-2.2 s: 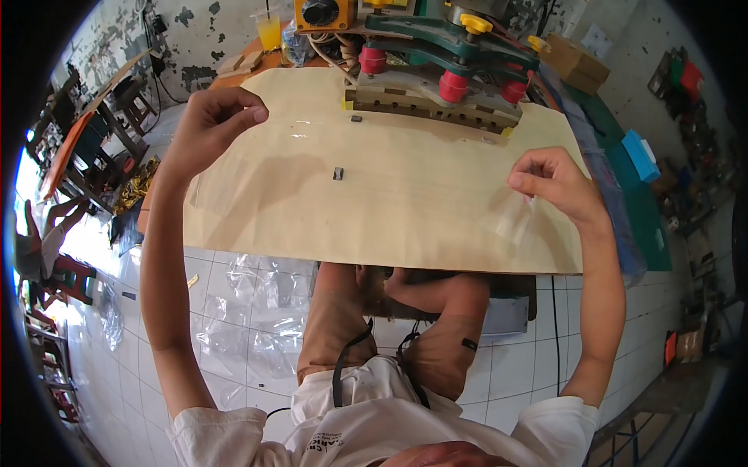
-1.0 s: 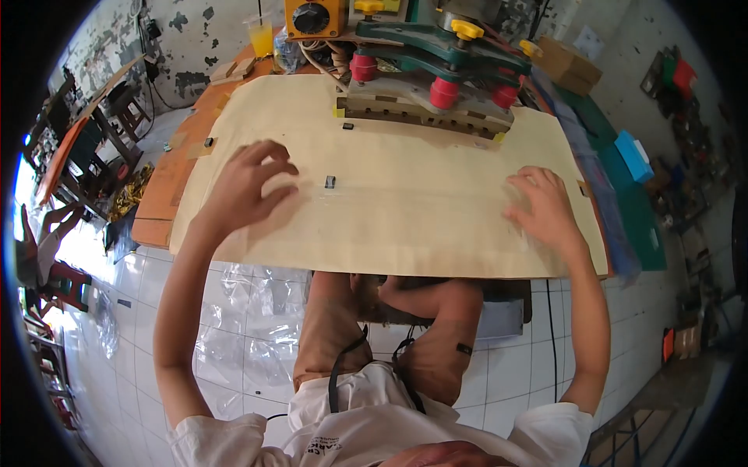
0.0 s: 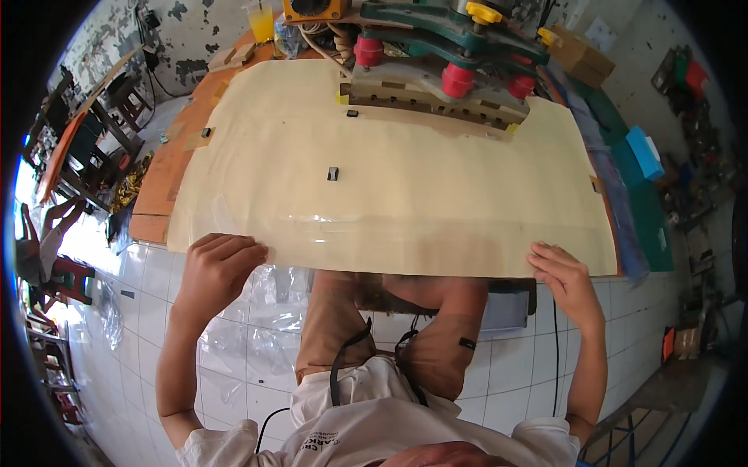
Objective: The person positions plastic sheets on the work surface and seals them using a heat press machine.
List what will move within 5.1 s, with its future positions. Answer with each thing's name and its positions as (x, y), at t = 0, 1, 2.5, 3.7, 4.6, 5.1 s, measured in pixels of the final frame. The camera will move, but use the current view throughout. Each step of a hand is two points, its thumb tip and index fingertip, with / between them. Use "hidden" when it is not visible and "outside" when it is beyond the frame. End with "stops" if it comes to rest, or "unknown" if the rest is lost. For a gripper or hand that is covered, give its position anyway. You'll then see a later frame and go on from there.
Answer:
clear plastic sheet: (397, 242) (394, 160) (404, 133) (416, 141) (419, 129) (420, 131)
left hand: (257, 257)/(259, 254) (141, 140)/(150, 127) (261, 93)/(254, 87) unknown
right hand: (539, 274)/(535, 255) (663, 198)/(658, 196) (553, 143)/(560, 139) (537, 143)/(541, 132) stops

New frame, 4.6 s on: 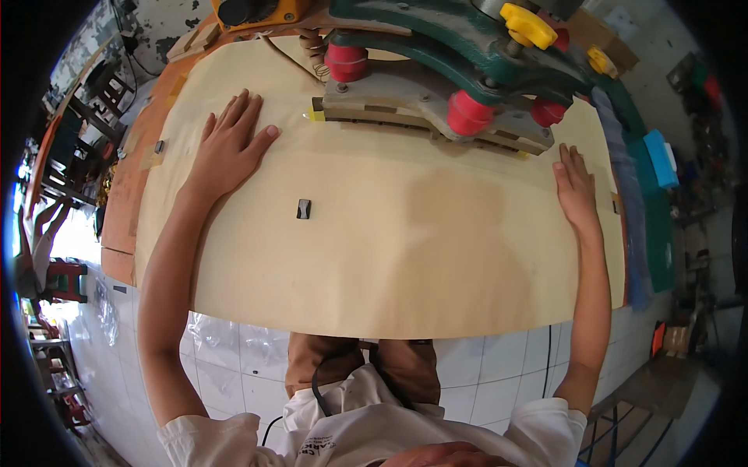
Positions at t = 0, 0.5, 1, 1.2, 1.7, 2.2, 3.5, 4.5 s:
clear plastic sheet: (415, 142) (416, 146) (416, 145) (416, 145) (415, 145) (424, 159) stops

